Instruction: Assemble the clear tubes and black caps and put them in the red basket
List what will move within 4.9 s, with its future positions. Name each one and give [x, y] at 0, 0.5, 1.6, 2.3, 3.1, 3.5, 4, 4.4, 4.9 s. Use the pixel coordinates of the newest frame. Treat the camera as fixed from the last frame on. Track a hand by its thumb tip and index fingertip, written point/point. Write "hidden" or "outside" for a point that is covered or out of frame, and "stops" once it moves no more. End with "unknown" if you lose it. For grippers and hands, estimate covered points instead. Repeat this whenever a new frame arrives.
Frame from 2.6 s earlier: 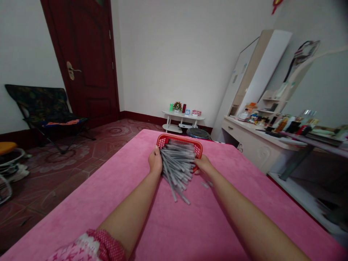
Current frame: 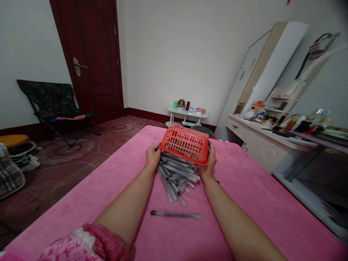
red plastic basket: [185, 144] [183, 145] [200, 137] [204, 126] [248, 157] [250, 163] stops
left hand: [164, 146]/[166, 145] [161, 149]/[164, 139] [170, 151]/[170, 145] [170, 151]/[171, 146] [170, 151]/[170, 148] [170, 151]/[170, 147] [166, 147]/[165, 145] [164, 146]/[164, 144] [163, 144]/[163, 142]
right hand: [204, 150]/[210, 141] [199, 153]/[207, 141] [212, 152]/[214, 148] [214, 143]/[215, 141] [262, 172]/[260, 175] [266, 176]/[262, 176] [208, 173]/[206, 164] [208, 159]/[207, 155] [193, 144]/[193, 146]

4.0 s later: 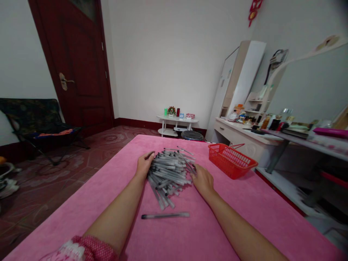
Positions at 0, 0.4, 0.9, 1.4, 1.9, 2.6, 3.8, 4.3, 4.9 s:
pile of clear pens: [169, 173] [169, 173] [169, 173] [169, 173] [169, 173] [169, 173] [167, 169] [167, 168] [164, 165]
clear pen with black cap: [165, 215] [165, 215] [165, 215] [165, 215] [165, 215] [165, 215] [170, 212] [176, 195] hidden
clear pen with black cap: hidden [183, 199] [183, 199] [183, 199] [183, 199] [185, 206] hidden hidden hidden
left hand: [154, 154]/[155, 151] [153, 152]/[154, 151] [151, 151]/[152, 149] [152, 151]/[153, 149] [149, 151]/[151, 150] [140, 173]/[143, 166] [163, 218]/[176, 191] [168, 197]/[174, 174] unknown
right hand: [194, 173]/[193, 165] [193, 160]/[192, 157] [180, 148]/[181, 150] [175, 144]/[175, 150] [186, 141]/[183, 145] [202, 199]/[196, 196] unknown

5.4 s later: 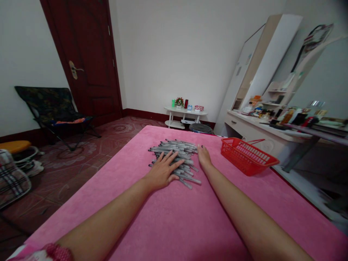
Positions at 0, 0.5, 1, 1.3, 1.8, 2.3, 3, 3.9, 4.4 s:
clear pen with black cap: hidden hidden [208, 175] [208, 175] [188, 174] [203, 162] stops
right hand: [198, 145]/[200, 145] [184, 143]/[187, 141] [190, 187]/[191, 173] [189, 175]/[188, 170] [197, 176]/[195, 175] [212, 167]/[210, 169] stops

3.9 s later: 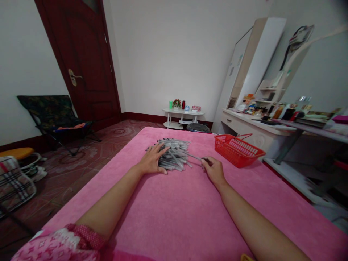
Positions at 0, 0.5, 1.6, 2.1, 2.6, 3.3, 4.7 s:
clear pen with black cap: [195, 157] [195, 157] [179, 146] [176, 151] [173, 146] [175, 147] [164, 144]
left hand: [168, 174]/[170, 148] [177, 168]/[183, 157] [179, 144]/[178, 140] [179, 150]/[177, 149] [180, 147]/[179, 148] [179, 148]/[178, 147] [169, 145]/[168, 145]
right hand: [201, 159]/[201, 162] [202, 159]/[201, 162] [186, 153]/[186, 157] [182, 156]/[181, 163] [182, 156]/[183, 162] [180, 154]/[179, 162] [199, 167]/[198, 165]

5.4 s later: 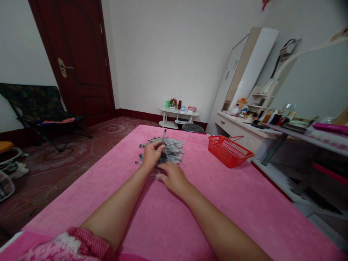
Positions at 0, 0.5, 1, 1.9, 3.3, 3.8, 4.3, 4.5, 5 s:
left hand: [165, 146]/[165, 143] [169, 154]/[172, 154] [167, 155]/[171, 155] [167, 155]/[170, 155] [166, 157]/[171, 156] [165, 156]/[170, 155] [166, 156]/[170, 155] [167, 156]/[171, 155] [159, 152]/[163, 150]
right hand: [160, 174]/[158, 169] [185, 151]/[185, 162] [184, 154]/[184, 161] [182, 156]/[183, 162] [183, 160]/[183, 160] [184, 161]/[184, 160] [176, 163]/[179, 166] [179, 161]/[181, 166] [199, 159]/[203, 166]

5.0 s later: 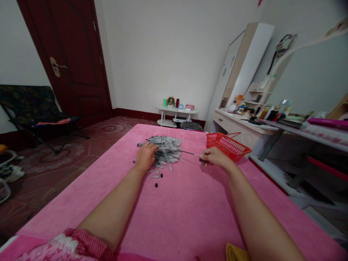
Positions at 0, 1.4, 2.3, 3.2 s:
thin black ink refill: [188, 152] [191, 164] stops
clear pen tube: [206, 157] [208, 138] [215, 136] [222, 141]
left hand: [156, 150]/[160, 148] [161, 152]/[164, 150] [160, 150]/[166, 147] [167, 156]/[171, 155]
right hand: [197, 157]/[201, 163] [203, 150]/[204, 142] [218, 141]/[218, 139] [218, 143]/[219, 139]

